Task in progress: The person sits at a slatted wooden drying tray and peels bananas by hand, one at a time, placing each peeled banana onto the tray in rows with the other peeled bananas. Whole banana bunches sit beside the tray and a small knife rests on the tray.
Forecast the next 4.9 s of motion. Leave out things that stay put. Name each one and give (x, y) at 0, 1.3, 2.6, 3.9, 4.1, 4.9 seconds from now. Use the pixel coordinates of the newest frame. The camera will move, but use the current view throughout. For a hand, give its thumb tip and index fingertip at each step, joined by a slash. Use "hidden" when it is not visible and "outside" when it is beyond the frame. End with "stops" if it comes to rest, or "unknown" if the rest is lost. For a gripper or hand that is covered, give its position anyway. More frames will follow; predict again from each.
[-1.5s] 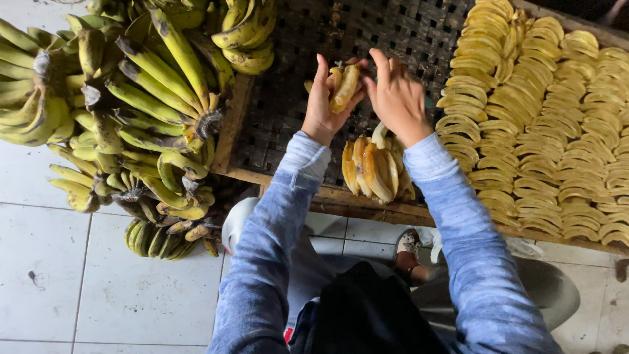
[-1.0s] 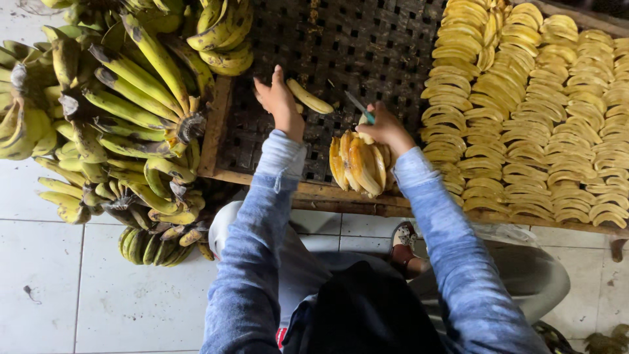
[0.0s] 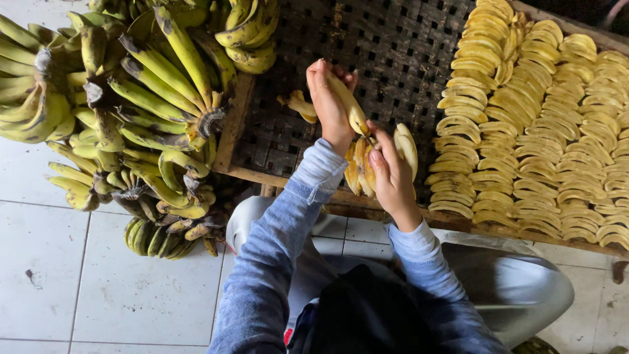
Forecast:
small knife with teal handle: (372, 142) (361, 77) (432, 131) (436, 137) (450, 126) (468, 176)
peeled banana: (348, 102) (349, 107) (324, 75) stops
peeled banana: (407, 148) hidden (418, 141) (361, 77) stops
peeled banana cut lengthwise: hidden hidden hidden (419, 156) (424, 140) (383, 100)
left hand: (320, 64)/(327, 66) (338, 72)/(359, 64) (344, 86)/(349, 84) (348, 82)/(353, 82) (391, 109)/(390, 102) (384, 104)/(384, 100)
right hand: (375, 151)/(373, 126) (378, 88)/(384, 70) (407, 143)/(416, 120) (420, 135)/(425, 140) (432, 129)/(432, 133) (396, 202)/(413, 182)

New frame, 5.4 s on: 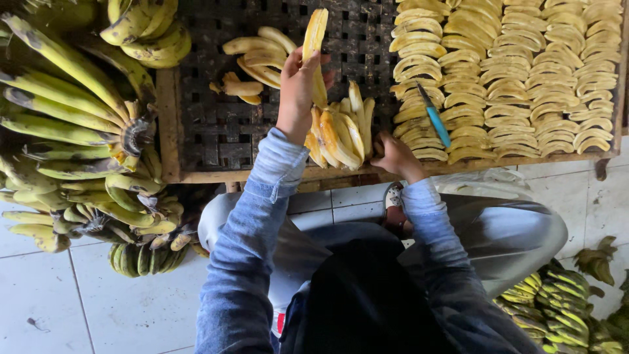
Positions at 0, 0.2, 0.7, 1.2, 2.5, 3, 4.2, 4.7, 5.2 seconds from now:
peeled banana cut lengthwise: (313, 49) (312, 53) (299, 48) (304, 55) (300, 60) (264, 46) (345, 99) (328, 83) (365, 124)
thin banana slice: hidden hidden hidden hidden hidden (320, 98) (361, 149) (369, 157) (372, 157)
pile of peeled bananas: (339, 135) (339, 135) (339, 135) (339, 135) (331, 138) (279, 137) stops
left hand: (316, 52)/(316, 44) (314, 55)/(314, 48) (304, 47)/(303, 43) (307, 53)/(307, 48) (301, 57)/(303, 53) (267, 42)/(270, 39) (347, 88)/(349, 87) (333, 74)/(336, 71) (377, 118)/(378, 110)
right hand: (369, 161)/(376, 138) (381, 149)/(386, 134) (365, 93)/(380, 86) (358, 108)/(363, 114) (350, 109)/(341, 116) (336, 88)/(336, 75) (379, 145)/(378, 140) (363, 151)/(359, 146) (384, 119)/(376, 111)

